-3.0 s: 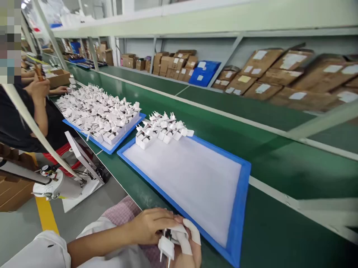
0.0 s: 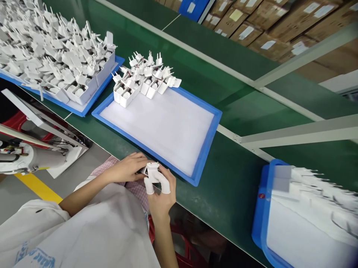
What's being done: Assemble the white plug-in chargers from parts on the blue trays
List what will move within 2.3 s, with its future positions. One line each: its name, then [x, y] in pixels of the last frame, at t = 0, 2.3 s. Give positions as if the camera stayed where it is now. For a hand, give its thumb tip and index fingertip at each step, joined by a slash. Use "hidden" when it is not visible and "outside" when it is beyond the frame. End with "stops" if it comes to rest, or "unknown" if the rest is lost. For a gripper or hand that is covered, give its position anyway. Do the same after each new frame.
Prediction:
white plug-in charger: [152, 170] [159, 178]
left hand: [146, 176]/[152, 169] [145, 161]/[146, 166]
right hand: [146, 178]/[153, 171] [159, 186]/[159, 178]

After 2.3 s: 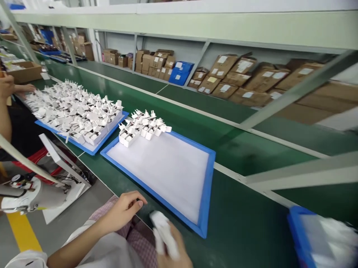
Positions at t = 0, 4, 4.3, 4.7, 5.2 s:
white plug-in charger: [128, 141] [130, 148] [144, 165] [152, 169] [142, 218]
white plug-in charger: [123, 138] [127, 144] [141, 158] [143, 163] [143, 161]
left hand: [143, 199]/[146, 206] [134, 156]/[125, 139] [146, 178]/[138, 152] [138, 179]/[135, 153] [145, 223]/[153, 210]

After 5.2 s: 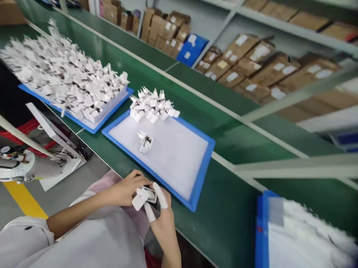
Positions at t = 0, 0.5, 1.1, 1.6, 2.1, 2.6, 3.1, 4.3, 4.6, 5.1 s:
white plug-in charger: [145, 196] [148, 199] [148, 199] [147, 199] [147, 197] [148, 190] [152, 195] [149, 188] [149, 191] [149, 191]
left hand: [146, 199]/[155, 189] [143, 190]/[157, 191] [145, 192]/[159, 191] [144, 191]/[159, 190] [144, 190]/[159, 188] [145, 194]/[154, 182] [148, 194]/[152, 190] [148, 185]/[153, 182] [149, 184]/[152, 188] [151, 184]/[151, 187]
right hand: [149, 201]/[152, 183] [154, 192]/[158, 185] [155, 193]/[161, 188] [155, 192]/[162, 189] [154, 190]/[160, 187] [183, 209]/[173, 207] [149, 195]/[157, 188] [156, 195]/[150, 189] [155, 191]/[154, 183] [154, 189]/[154, 188]

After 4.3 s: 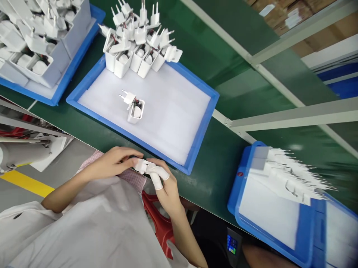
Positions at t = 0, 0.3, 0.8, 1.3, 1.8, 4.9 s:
white plug-in charger: [142, 167] [143, 169] [143, 170] [142, 172] [155, 176] [344, 210]
left hand: [141, 164]/[146, 158] [141, 162]/[146, 164] [144, 164]/[145, 163] [139, 167]/[140, 157] [137, 154]/[142, 152] unknown
right hand: [151, 173]/[144, 167] [149, 169]/[148, 158] [149, 167]/[148, 164] [143, 177]/[143, 170] [153, 182]/[159, 177] outside/[346, 207]

